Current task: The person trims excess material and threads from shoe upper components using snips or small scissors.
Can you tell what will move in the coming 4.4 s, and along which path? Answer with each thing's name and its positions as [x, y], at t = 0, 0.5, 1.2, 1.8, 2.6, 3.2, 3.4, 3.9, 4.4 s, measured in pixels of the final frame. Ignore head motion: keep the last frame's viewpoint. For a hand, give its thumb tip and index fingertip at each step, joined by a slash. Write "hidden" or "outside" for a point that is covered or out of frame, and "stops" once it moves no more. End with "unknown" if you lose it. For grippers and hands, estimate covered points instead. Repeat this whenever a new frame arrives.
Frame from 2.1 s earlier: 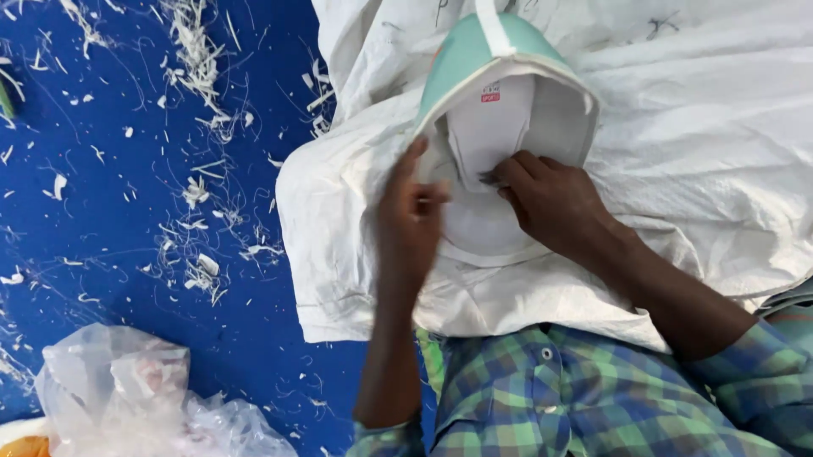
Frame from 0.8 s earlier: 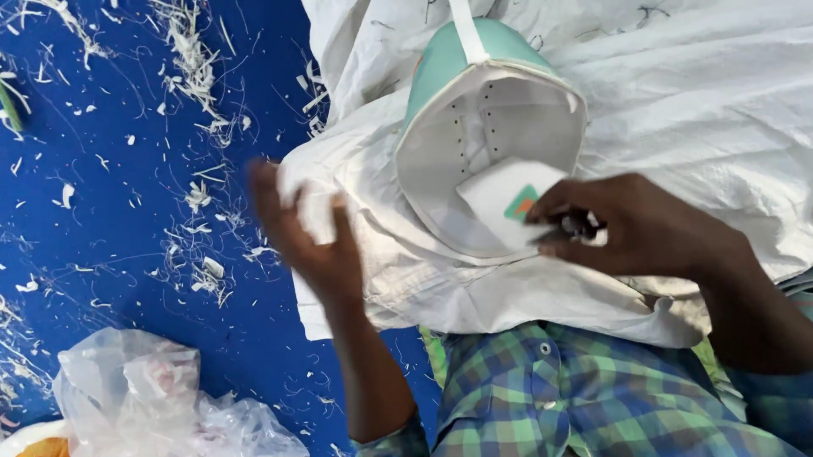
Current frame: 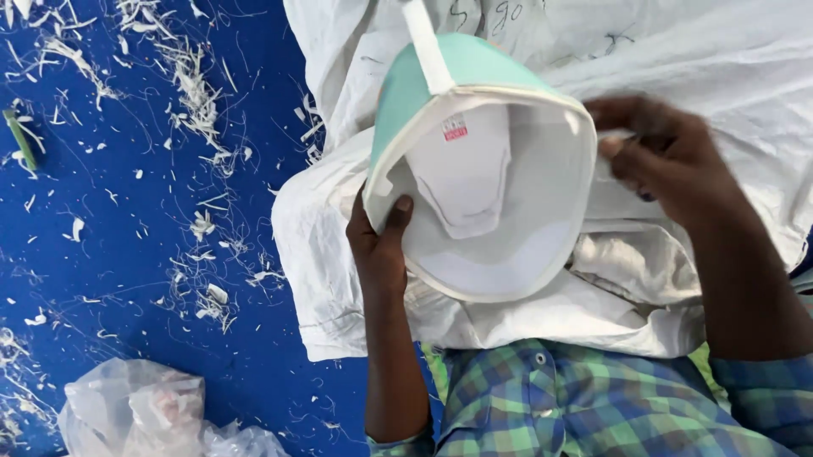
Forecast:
small dark thread snips: [635, 178] [586, 181] [586, 154] [591, 161] [597, 170] [643, 166] [690, 133] [554, 163] [635, 153]
mint and white shoe upper: [480, 168] [479, 171] [474, 170] [480, 163] [477, 166] [479, 158] [462, 153] [376, 150] [478, 155]
left hand: [403, 200]/[380, 171] [427, 188]/[395, 161] [532, 191]/[530, 186] [534, 205]/[534, 196] [419, 198]/[347, 165] [543, 234]/[521, 153] [507, 223]/[492, 164] [353, 225]/[333, 173] [522, 226]/[499, 184]
right hand: [606, 142]/[599, 111] [556, 182]/[547, 171] [566, 184]/[575, 133] [570, 177]/[560, 152] [562, 166]/[573, 175] [595, 172]/[602, 168] [633, 130]/[639, 120] [546, 174]/[534, 147] [590, 145]/[587, 100]

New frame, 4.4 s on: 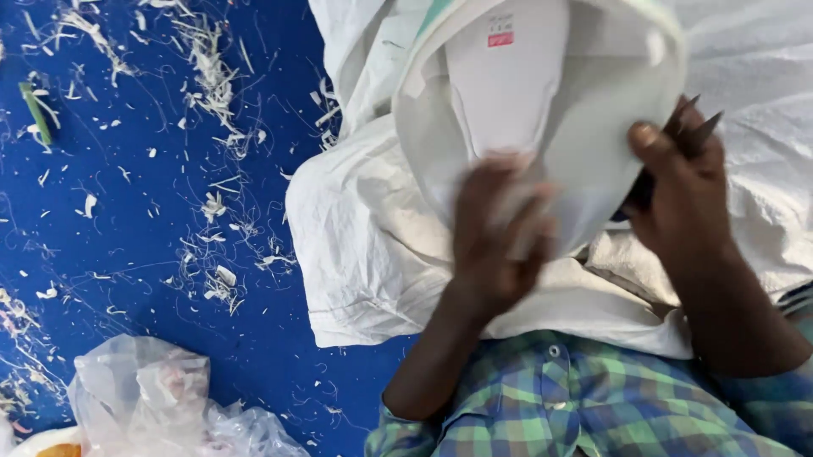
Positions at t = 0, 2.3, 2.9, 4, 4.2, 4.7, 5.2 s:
small dark thread snips: [673, 150] outside hidden [632, 6] hidden hidden hidden
mint and white shoe upper: hidden outside outside [383, 59] [410, 61] [502, 70] [584, 41]
mint and white shoe upper: hidden outside outside [585, 78] [695, 18] [641, 28] [604, 65]
left hand: [552, 218]/[533, 173] [462, 75]/[390, 8] outside [430, 113]/[449, 78] [448, 127]/[466, 88] [495, 138]/[511, 111] [461, 166]/[475, 132]
right hand: [628, 140]/[625, 96] outside [612, 181]/[571, 151] outside [549, 8]/outside [513, 55]/[532, 13] [547, 22]/[558, 10]

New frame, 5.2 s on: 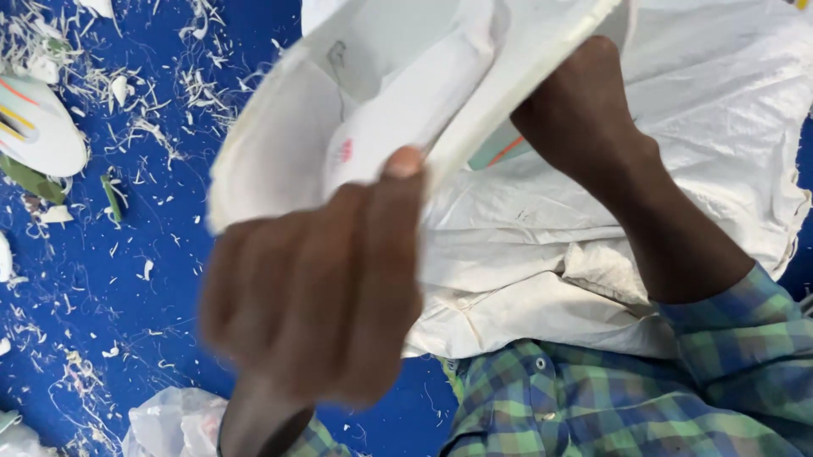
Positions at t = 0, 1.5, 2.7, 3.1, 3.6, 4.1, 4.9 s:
small dark thread snips: hidden [622, 234] [519, 232] [522, 230] [521, 236] [504, 240] [547, 222]
mint and white shoe upper: [387, 108] [416, 114] stops
mint and white shoe upper: [533, 108] [531, 160] [486, 185] [485, 187] [485, 189] [491, 188] [480, 186]
left hand: [386, 189]/[383, 164] [524, 225]/[505, 186] [511, 246]/[505, 242] [501, 254]/[496, 250] [487, 248]/[477, 226] [488, 256]/[485, 250] [494, 200]/[482, 175]
right hand: [494, 78]/[502, 69] [585, 231]/[579, 210] [554, 253]/[528, 229] [551, 249]/[530, 232] [536, 252]/[522, 227] [537, 253]/[508, 235] [544, 236]/[537, 209]

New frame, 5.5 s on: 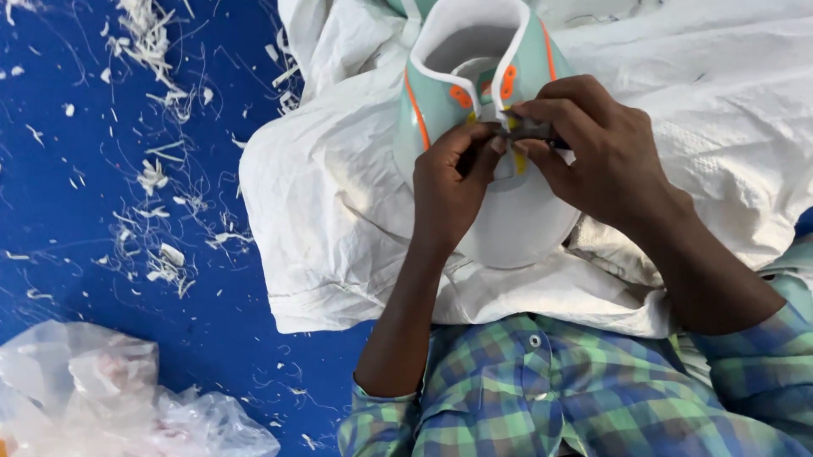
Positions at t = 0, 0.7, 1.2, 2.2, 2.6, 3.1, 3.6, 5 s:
small dark thread snips: [533, 131] [578, 118] [533, 132] [503, 123] [579, 100] [600, 131] [503, 115] [647, 144]
left hand: [500, 141]/[498, 131] [501, 140]/[502, 129] [489, 133]/[490, 129] [497, 128]/[490, 122] [471, 122]/[472, 113] [502, 122]/[496, 123] [499, 126]/[491, 121] [414, 212]/[417, 221]
right hand: [520, 146]/[524, 113] [545, 125]/[555, 109] [529, 142]/[535, 116] [522, 131]/[512, 114] [572, 114]/[567, 107] [581, 137]/[600, 105] [540, 131]/[519, 103] [602, 146]/[607, 101]

